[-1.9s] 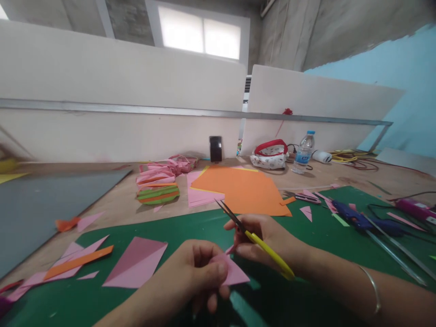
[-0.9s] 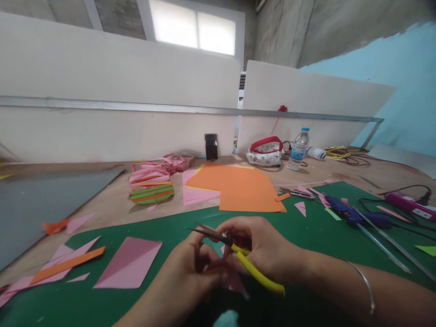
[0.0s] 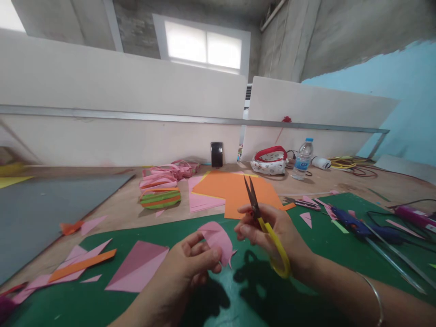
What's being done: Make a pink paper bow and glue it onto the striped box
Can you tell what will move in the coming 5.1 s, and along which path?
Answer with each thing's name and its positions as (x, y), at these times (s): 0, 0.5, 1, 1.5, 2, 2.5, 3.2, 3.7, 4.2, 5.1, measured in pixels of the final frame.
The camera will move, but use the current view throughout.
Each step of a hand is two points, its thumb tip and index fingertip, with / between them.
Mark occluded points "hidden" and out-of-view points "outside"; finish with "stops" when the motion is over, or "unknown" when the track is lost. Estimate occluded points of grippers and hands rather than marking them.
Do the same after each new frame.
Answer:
pink paper bow cutout: (218, 241) (219, 250) (214, 248) (214, 245) (215, 247) (197, 230) (201, 235) stops
yellow-handled scissors: (262, 223) (252, 240) (251, 242) (252, 244) (251, 245) (250, 249) (247, 257) (246, 257) (246, 258) (248, 253)
left hand: (227, 250)/(220, 236) (232, 251)/(230, 252) (231, 251)/(227, 249) (229, 245)/(225, 250) (230, 250)/(228, 253) (215, 232)/(210, 236) (217, 243)/(215, 242) (218, 242)/(216, 243) (221, 243)/(219, 242) (218, 235)/(221, 237)
right hand: (239, 233)/(238, 216) (236, 259)/(229, 236) (232, 259)/(228, 239) (232, 256)/(227, 241) (234, 260)/(228, 241) (232, 269)/(231, 252) (234, 274)/(241, 264) (234, 273)/(242, 264) stops

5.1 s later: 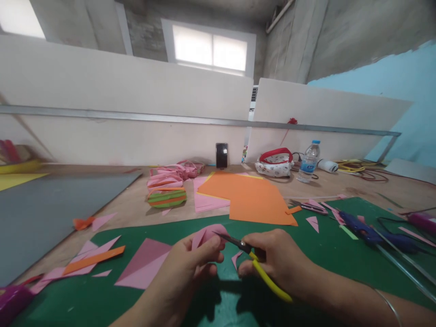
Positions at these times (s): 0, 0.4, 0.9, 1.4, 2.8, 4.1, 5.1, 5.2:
pink paper bow cutout: (209, 235) (210, 236) (217, 243) (218, 246) (228, 263) (215, 239) (226, 246) (226, 248)
yellow-handled scissors: (253, 255) (251, 256) (248, 260) (249, 260) (247, 265) (278, 216) stops
left hand: (225, 235)/(227, 237) (220, 232)/(227, 235) (228, 245)/(235, 243) (232, 248)/(235, 251) (239, 261)/(237, 265) (225, 233)/(229, 242) (236, 249)/(234, 259) (237, 249)/(234, 255)
right hand: (237, 273)/(251, 267) (237, 272)/(255, 266) (243, 265)/(238, 263) (246, 265)/(245, 268) (233, 273)/(235, 263) (281, 219)/(274, 214) (242, 247)/(241, 254) (242, 247)/(241, 254)

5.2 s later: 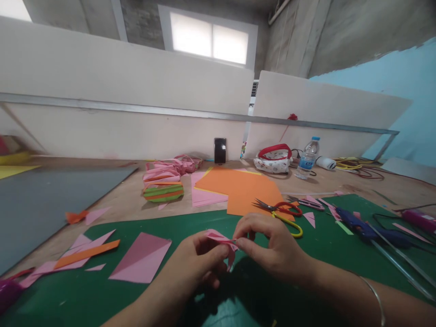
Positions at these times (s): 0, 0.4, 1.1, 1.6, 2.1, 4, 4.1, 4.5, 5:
pink paper bow cutout: (223, 243) (229, 250) (228, 252) (231, 253) (229, 257) (221, 244) (220, 243) (209, 236) (205, 230)
yellow-handled scissors: (276, 213) (276, 213) (276, 213) (276, 213) (276, 213) (276, 213) (276, 213) (275, 212) (271, 200)
left hand: (234, 244)/(230, 250) (241, 255)/(236, 240) (233, 252)/(235, 258) (236, 255)/(234, 263) (235, 244)/(229, 263) unknown
right hand: (239, 242)/(237, 248) (238, 236)/(238, 238) (230, 251)/(230, 237) (237, 252)/(229, 237) (235, 249)/(239, 251) (231, 269)/(224, 243) (232, 271)/(223, 247) (282, 215)/(275, 214) (277, 207)/(272, 201)

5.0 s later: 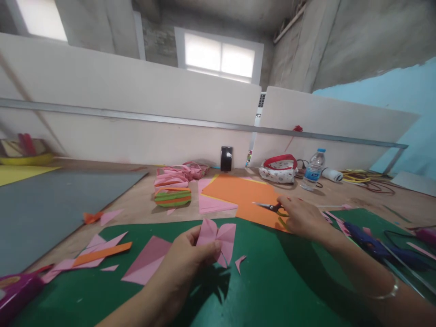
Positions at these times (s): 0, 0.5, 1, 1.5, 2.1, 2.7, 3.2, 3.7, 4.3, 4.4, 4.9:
pink paper bow cutout: (215, 236) (212, 230) (217, 236) (219, 241) (220, 243) (220, 244) (220, 243) (222, 246) stops
yellow-handled scissors: (278, 210) (269, 248) (264, 254) (260, 257) (259, 258) (260, 258) (261, 257) (257, 261) stops
right hand: (284, 217)/(279, 211) (265, 266)/(252, 244) (260, 273)/(250, 260) (256, 278)/(258, 276) (254, 277)/(256, 277) (255, 283)/(267, 278) (255, 281)/(265, 275) (250, 289)/(259, 274) (257, 276)/(262, 278) (257, 275)/(262, 277) (256, 279)/(257, 277)

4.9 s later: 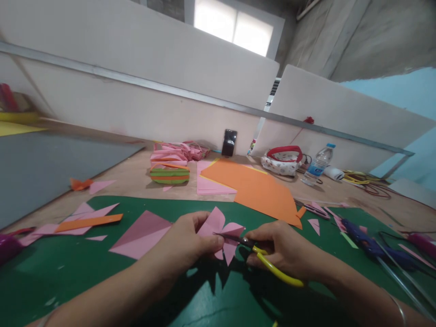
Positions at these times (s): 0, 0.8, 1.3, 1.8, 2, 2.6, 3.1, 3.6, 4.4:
pink paper bow cutout: (221, 233) (214, 223) (216, 222) (216, 222) (216, 222) (216, 222) (219, 227) stops
left hand: (231, 241)/(230, 235) (224, 229)/(220, 222) (229, 226)/(225, 221) (228, 227)/(224, 222) (227, 228)/(225, 223) (226, 229)/(224, 222) (223, 234)/(224, 224) (220, 239)/(225, 229) (220, 239)/(226, 229)
right hand: (251, 265)/(252, 263) (255, 260)/(248, 245) (252, 262)/(247, 248) (251, 266)/(249, 253) (251, 263)/(250, 249) (252, 260)/(250, 246) (247, 262)/(245, 248) stops

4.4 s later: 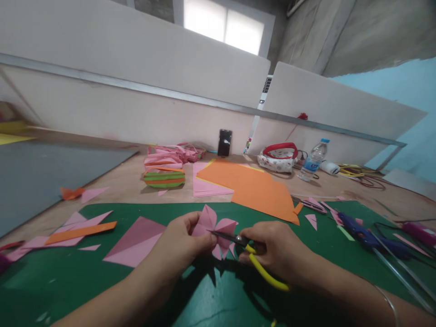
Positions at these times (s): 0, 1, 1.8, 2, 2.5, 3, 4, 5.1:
pink paper bow cutout: (215, 231) (213, 226) (237, 281) (238, 282) (237, 245) (236, 248) (226, 234) (227, 235)
yellow-handled scissors: (249, 249) (261, 242) (250, 236) (251, 235) (262, 214) (259, 216) (259, 221) (259, 220)
left hand: (216, 241)/(223, 231) (222, 229)/(217, 222) (231, 294)/(239, 277) (233, 291)/(237, 273) (240, 231)/(229, 259) (243, 244)/(235, 247) (234, 241)/(230, 245) (233, 245)/(232, 241)
right hand: (243, 261)/(242, 250) (260, 264)/(252, 241) (238, 256)/(231, 229) (241, 254)/(232, 227) (246, 225)/(244, 210) (245, 228)/(243, 212) (244, 235)/(241, 216) (246, 233)/(243, 214)

